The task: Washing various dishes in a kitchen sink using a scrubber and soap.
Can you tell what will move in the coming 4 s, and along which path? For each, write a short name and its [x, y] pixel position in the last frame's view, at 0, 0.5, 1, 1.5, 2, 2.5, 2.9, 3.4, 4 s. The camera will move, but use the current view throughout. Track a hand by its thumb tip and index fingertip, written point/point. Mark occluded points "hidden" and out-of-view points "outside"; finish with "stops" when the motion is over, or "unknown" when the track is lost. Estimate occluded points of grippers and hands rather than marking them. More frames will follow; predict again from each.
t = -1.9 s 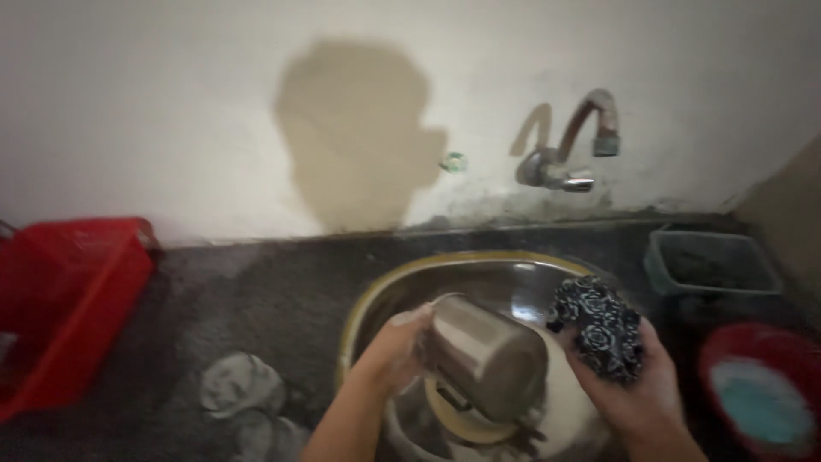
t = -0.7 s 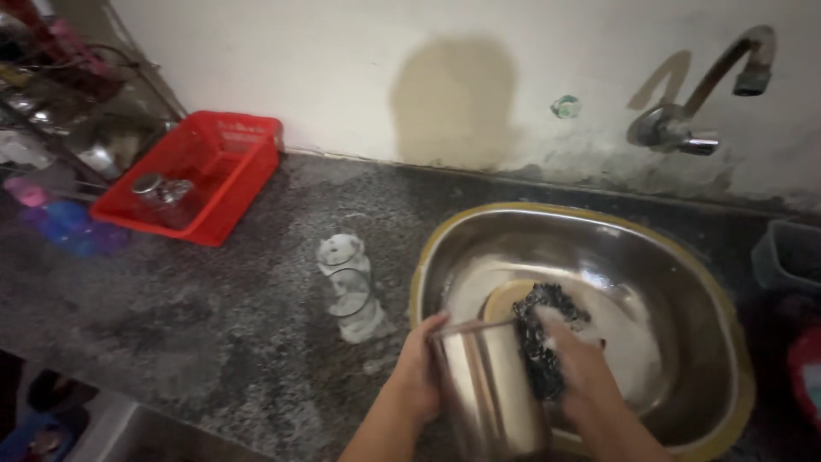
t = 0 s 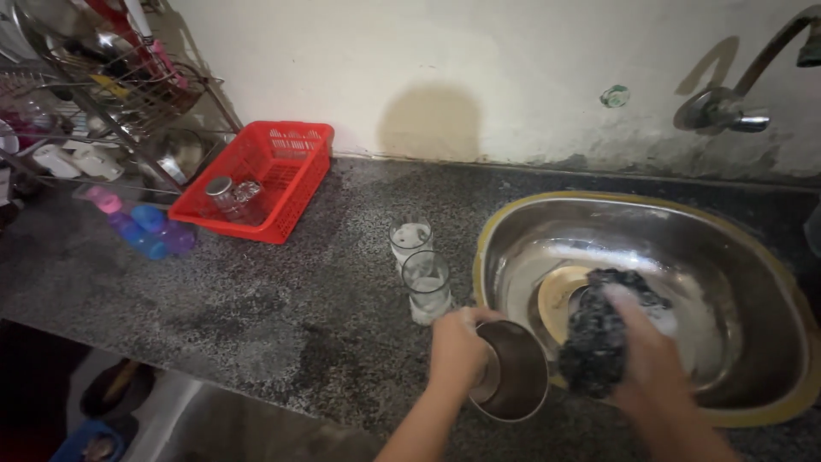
steel mug with handle: [505, 370] [518, 354] [536, 356] [540, 362] [518, 387] [521, 362] [520, 372] [537, 372] [486, 338]
left hand: [475, 341]/[499, 316] [503, 333]/[527, 316] [513, 341]/[539, 321] [546, 322]/[536, 320] [539, 326]/[529, 328] [525, 318]/[525, 318] [539, 337]/[546, 328] [510, 345]/[532, 321] [540, 352]/[545, 326]
right hand: [587, 335]/[600, 291] [514, 389]/[495, 367] [487, 393]/[475, 385] [478, 390]/[469, 370] [506, 401]/[510, 401] [492, 363]/[499, 339] [516, 381]/[493, 355] [487, 381]/[483, 376] [536, 401]/[508, 360]

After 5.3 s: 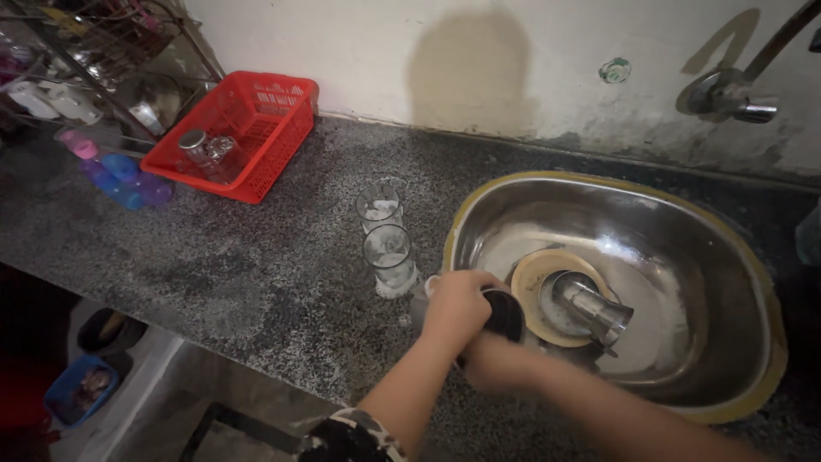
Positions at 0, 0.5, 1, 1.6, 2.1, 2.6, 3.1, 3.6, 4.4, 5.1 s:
steel mug with handle: [482, 323] [483, 330] [467, 338] [473, 319] [474, 337] [506, 309] [546, 330] [583, 262] [599, 322] [519, 238]
black and white scrubbing cloth: hidden hidden hidden hidden [565, 295] [545, 288] [576, 276] [654, 260] [582, 279] [590, 239]
left hand: [478, 297]/[502, 289] [507, 291]/[499, 290] [502, 287]/[495, 293] [478, 279]/[472, 277] [440, 328]/[462, 291] [500, 280]/[488, 283] [498, 268]/[501, 293] [523, 276]/[551, 269] [539, 266]/[553, 265] [468, 207]/[480, 222]
right hand: [463, 371]/[449, 365] [452, 337]/[443, 315] [475, 326]/[457, 307] [436, 323]/[427, 317] [566, 333]/[573, 299] [541, 304]/[541, 280] [589, 282]/[589, 252] [637, 280]/[620, 268] [598, 285]/[576, 254] [593, 267]/[598, 231]

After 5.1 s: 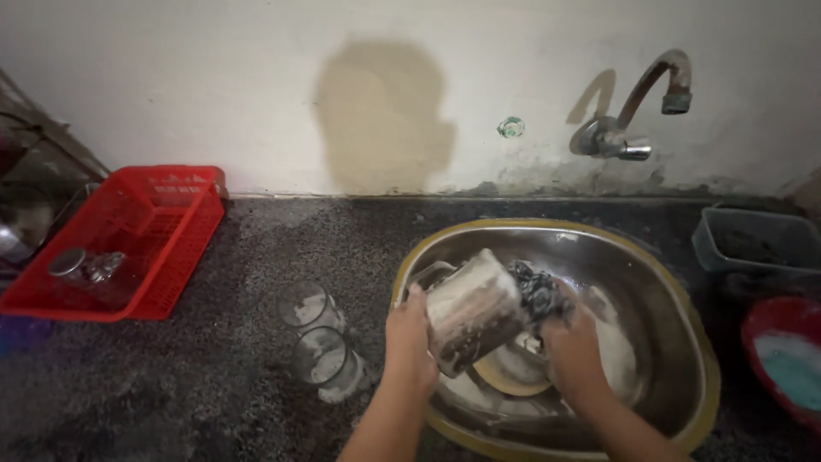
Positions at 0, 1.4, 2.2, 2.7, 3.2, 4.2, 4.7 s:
steel mug with handle: [472, 312] [365, 215] [348, 234] [348, 246] stops
black and white scrubbing cloth: [539, 294] [441, 277] [457, 293] [603, 332] [640, 370] [715, 351] [603, 324]
ribbed steel tumbler: [563, 351] [563, 351] [563, 351] [544, 347] [565, 365] [599, 366] [599, 349]
left hand: [414, 289]/[430, 301] [385, 259]/[384, 254] [362, 261]/[364, 259] [515, 342]/[515, 338] [552, 370]/[568, 335] [602, 334]/[617, 353] [635, 381]/[594, 326]
right hand: [548, 324]/[544, 283] [470, 271]/[446, 269] [486, 285]/[472, 281] [640, 332]/[612, 328] [686, 372]/[655, 364] [704, 397]/[693, 367] [613, 335]/[607, 327]

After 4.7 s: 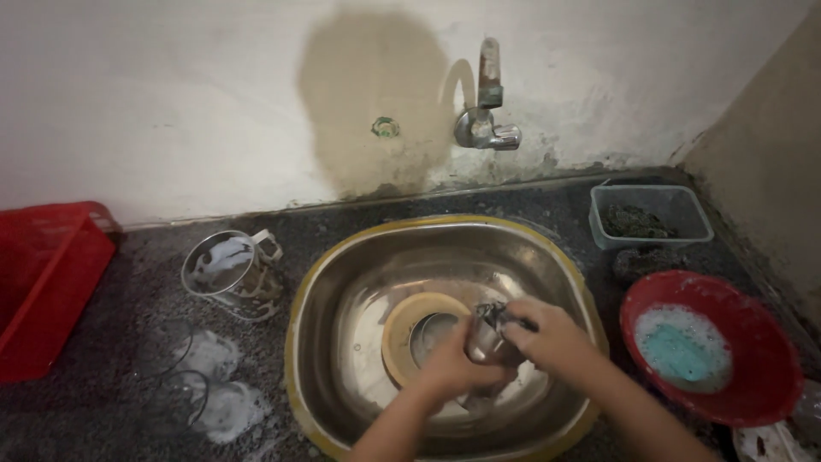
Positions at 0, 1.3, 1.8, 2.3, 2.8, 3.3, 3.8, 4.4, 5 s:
black and white scrubbing cloth: [498, 317] hidden hidden hidden hidden [467, 389] hidden hidden [495, 287]
ribbed steel tumbler: [490, 344] [444, 330] [462, 319] [469, 309] [439, 304] [430, 307] [438, 297] [442, 305] [417, 348]
left hand: [510, 375]/[487, 321] [412, 270]/[444, 279] [439, 283]/[451, 284] [446, 268]/[449, 267] [358, 258]/[410, 241] [368, 255]/[408, 225] [398, 255]/[421, 253] [404, 269]/[442, 268] [390, 297]/[401, 317]
right hand: [504, 327]/[503, 319] [428, 371]/[426, 325] [420, 373]/[431, 313] [452, 364]/[451, 319] [476, 304]/[463, 300] [455, 386]/[490, 294] [469, 303]/[449, 304] [429, 316]/[421, 293] [522, 348]/[517, 329]

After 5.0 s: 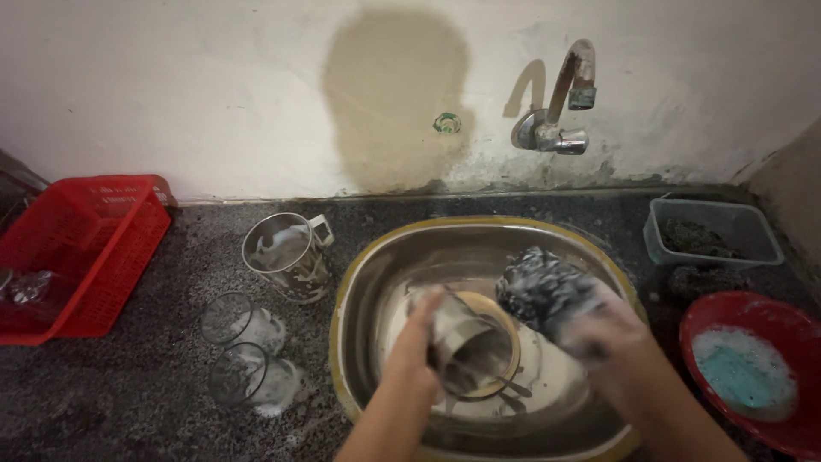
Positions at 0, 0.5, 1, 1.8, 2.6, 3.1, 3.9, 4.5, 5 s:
black and white scrubbing cloth: [544, 291] [524, 320] [520, 326] [507, 310] [437, 344] [465, 330] hidden hidden hidden
ribbed steel tumbler: [463, 343] [472, 323] [462, 330] [499, 359] [454, 322] [478, 326] [481, 329] [467, 339] [433, 340]
left hand: [438, 289]/[443, 311] [436, 280]/[467, 283] [420, 280]/[462, 282] [504, 409]/[484, 324] [421, 317]/[445, 300] [443, 306]/[469, 313] [432, 283]/[451, 290] [404, 285]/[438, 288] [386, 302]/[424, 282]
right hand: [568, 355]/[564, 336] [515, 345]/[523, 332] [505, 356]/[516, 328] [493, 323]/[504, 307] [472, 357]/[491, 321] [456, 367]/[458, 334] [469, 377]/[463, 331] [442, 384]/[446, 349] [434, 389]/[437, 362]

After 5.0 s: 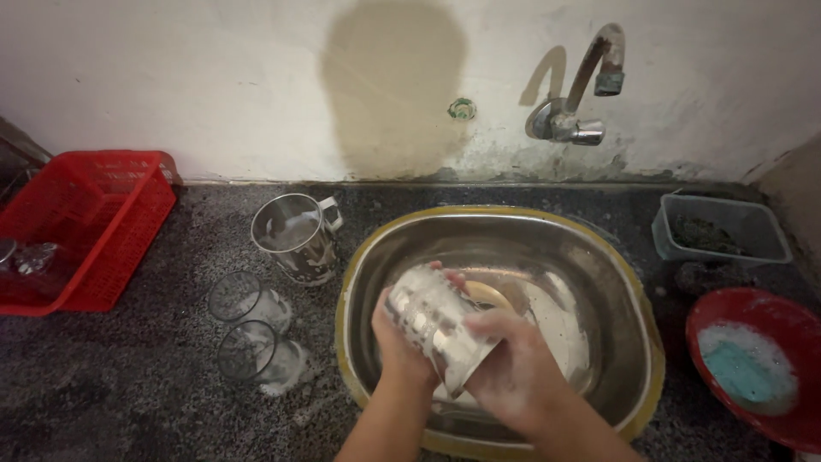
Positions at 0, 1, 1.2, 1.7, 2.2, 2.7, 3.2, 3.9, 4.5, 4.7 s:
black and white scrubbing cloth: hidden hidden hidden hidden hidden hidden hidden hidden [511, 318] [444, 328]
ribbed steel tumbler: [443, 325] [463, 324] [452, 321] [454, 317] [469, 323] [485, 322] [497, 299] [479, 315] [430, 317] [429, 346]
left hand: [396, 285]/[435, 267] [415, 287]/[447, 278] [416, 279]/[447, 269] [412, 283]/[443, 277] [421, 264]/[448, 273] [419, 245]/[470, 267] [429, 240]/[471, 255] [457, 256]/[474, 271] [418, 267]/[433, 286] [433, 291]/[442, 304]
right hand: [441, 373]/[443, 347] [452, 375]/[444, 335] [444, 373]/[440, 337] [434, 383]/[424, 337] [466, 375]/[451, 344] [456, 375]/[456, 329] [466, 316]/[479, 314] [443, 357]/[441, 317] [516, 318]/[558, 306] [460, 387]/[459, 318]

